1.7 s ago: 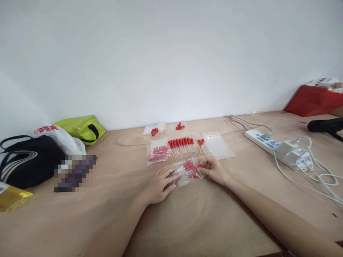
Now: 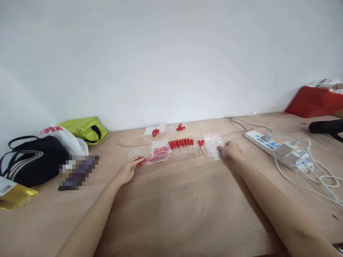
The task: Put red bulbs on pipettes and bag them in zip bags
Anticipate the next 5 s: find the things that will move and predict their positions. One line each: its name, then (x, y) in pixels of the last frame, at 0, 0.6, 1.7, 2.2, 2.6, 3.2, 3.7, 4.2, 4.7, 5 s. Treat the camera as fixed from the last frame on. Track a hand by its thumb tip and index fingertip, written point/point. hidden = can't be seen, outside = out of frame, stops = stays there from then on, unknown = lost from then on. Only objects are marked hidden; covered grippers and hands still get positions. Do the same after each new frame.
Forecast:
clear zip bag: (215, 146) (215, 145) (182, 179) (175, 181) (177, 178) (181, 178) (183, 177) stops
pipette with red bulb: (203, 148) (203, 148) (203, 148) (203, 148) (203, 148) (203, 148) (204, 146) (199, 163) (185, 176) (184, 174)
left hand: (138, 162)/(145, 159) (138, 161)/(142, 157) (178, 184)/(181, 172) (185, 191)/(184, 173) (182, 188)/(179, 167) (175, 185)/(178, 173) unknown
right hand: (218, 148)/(225, 146) (226, 139)/(225, 139) (193, 171)/(193, 173) (198, 197)/(188, 186) (196, 199)/(183, 171) (197, 169)/(195, 169) (203, 146)/(207, 136) (201, 159)/(202, 156) (195, 174)/(196, 175) (199, 159)/(198, 160)

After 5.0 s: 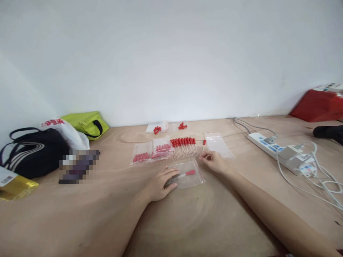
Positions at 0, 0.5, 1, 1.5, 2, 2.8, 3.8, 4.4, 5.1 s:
pipette with red bulb: (203, 148) (206, 145) (208, 157) (188, 168) (187, 170) (187, 170) hidden hidden hidden
pipette with red bulb: hidden hidden hidden (196, 147) (196, 147) (208, 159) (188, 170) hidden hidden
right hand: (201, 159)/(200, 160) (204, 143)/(206, 138) (210, 153)/(214, 151) (195, 166)/(195, 165) (197, 145)/(199, 142) (207, 156)/(211, 151) (195, 172)/(195, 170) (197, 151)/(198, 150) (197, 147)/(200, 141)

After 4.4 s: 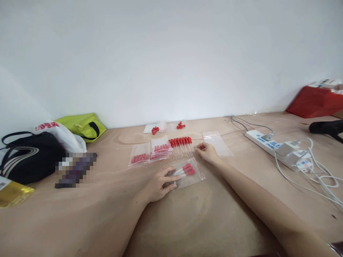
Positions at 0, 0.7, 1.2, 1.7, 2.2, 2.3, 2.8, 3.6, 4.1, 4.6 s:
pipette with red bulb: hidden hidden (210, 156) (204, 163) (198, 167) (194, 169) (186, 174) (186, 174) hidden hidden
pipette with red bulb: (192, 146) (195, 146) (201, 148) (201, 148) (201, 148) (201, 148) (201, 148) (212, 155) (204, 164) (196, 174)
right hand: (196, 150)/(197, 149) (196, 146)/(199, 140) (207, 158)/(214, 145) (205, 159)/(209, 154) (201, 164)/(206, 161) (198, 167)/(203, 166) (200, 155)/(202, 157) (213, 153)/(217, 146) (206, 160)/(208, 157) (199, 172)/(202, 170)

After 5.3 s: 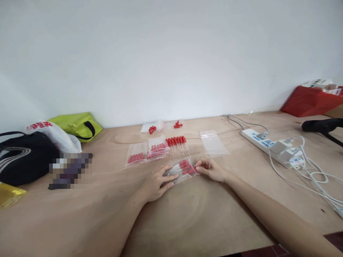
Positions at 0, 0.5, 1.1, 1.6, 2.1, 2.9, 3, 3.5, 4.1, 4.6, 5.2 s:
clear zip bag: (181, 171) (179, 171) (178, 172) (179, 172) (183, 174) (201, 143) (199, 144) stops
clear zip bag: (213, 143) (213, 143) (213, 143) (213, 143) (213, 143) (213, 143) (213, 143) (212, 143) (215, 144) (182, 171) (180, 174)
left hand: (172, 184)/(179, 178) (171, 183)/(178, 176) (172, 186)/(178, 174) (172, 187)/(177, 173) (173, 191)/(179, 174) (171, 184)/(176, 170) (171, 184)/(175, 171) (171, 185)/(175, 173) (171, 185)/(175, 174) (167, 173)/(171, 166) (168, 177)/(172, 171)
right hand: (197, 169)/(197, 170) (193, 177)/(196, 173) (190, 169)/(194, 168) (191, 173)/(188, 169) (187, 169)/(190, 167) (205, 139)/(205, 142) (201, 142)/(202, 145) (213, 145)/(221, 145) (226, 138)/(227, 140) (181, 177)/(189, 176) (186, 144)/(187, 140)

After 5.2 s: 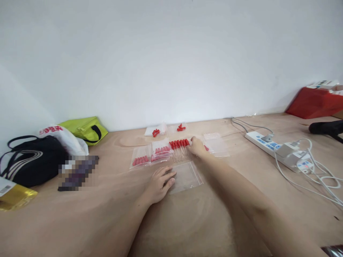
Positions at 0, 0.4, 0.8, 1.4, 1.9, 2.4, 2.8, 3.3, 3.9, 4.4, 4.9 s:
pipette with red bulb: (191, 148) (199, 145) (207, 156) (208, 157) (209, 156) (202, 160) (191, 170) (188, 172) (188, 172) (187, 175) (187, 175)
left hand: (173, 180)/(176, 174) (174, 185)/(177, 174) (174, 184)/(177, 174) (175, 184)/(177, 174) (175, 184)/(177, 173) (175, 184)/(177, 173) (175, 184)/(177, 173) (178, 187)/(180, 174) (174, 185)/(178, 175) stops
right hand: (190, 146)/(190, 142) (198, 145)/(201, 135) (207, 154)/(211, 145) (209, 153)/(214, 145) (209, 153)/(214, 147) (203, 158)/(207, 152) (197, 168)/(198, 166) (193, 173)/(197, 169) (196, 171)/(191, 171) (197, 150)/(195, 150) (190, 147)/(190, 145)

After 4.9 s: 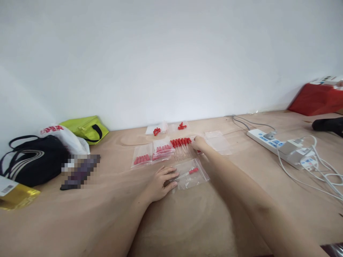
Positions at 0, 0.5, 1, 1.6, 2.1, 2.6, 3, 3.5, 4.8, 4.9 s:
pipette with red bulb: (192, 146) (213, 156) (200, 162) (189, 170) (188, 170) (188, 170) (188, 170) (188, 170) hidden hidden
pipette with red bulb: hidden hidden hidden (191, 147) (190, 147) (215, 150) (212, 153) (197, 161) (188, 170) (188, 170)
left hand: (176, 184)/(180, 175) (176, 182)/(180, 176) (176, 182)/(178, 168) (176, 183)/(178, 171) (176, 184)/(180, 174) (176, 183)/(180, 174) (176, 183)/(180, 174) (176, 183)/(179, 172) (176, 184)/(183, 178) (176, 184)/(183, 178)
right hand: (191, 145)/(191, 143) (210, 155)/(217, 144) (202, 158)/(204, 155) (196, 164)/(196, 167) (186, 144)/(187, 140) (214, 147)/(221, 137) (210, 149)/(216, 143) (203, 157)/(205, 154) (189, 149)/(187, 146) (190, 148)/(189, 144)

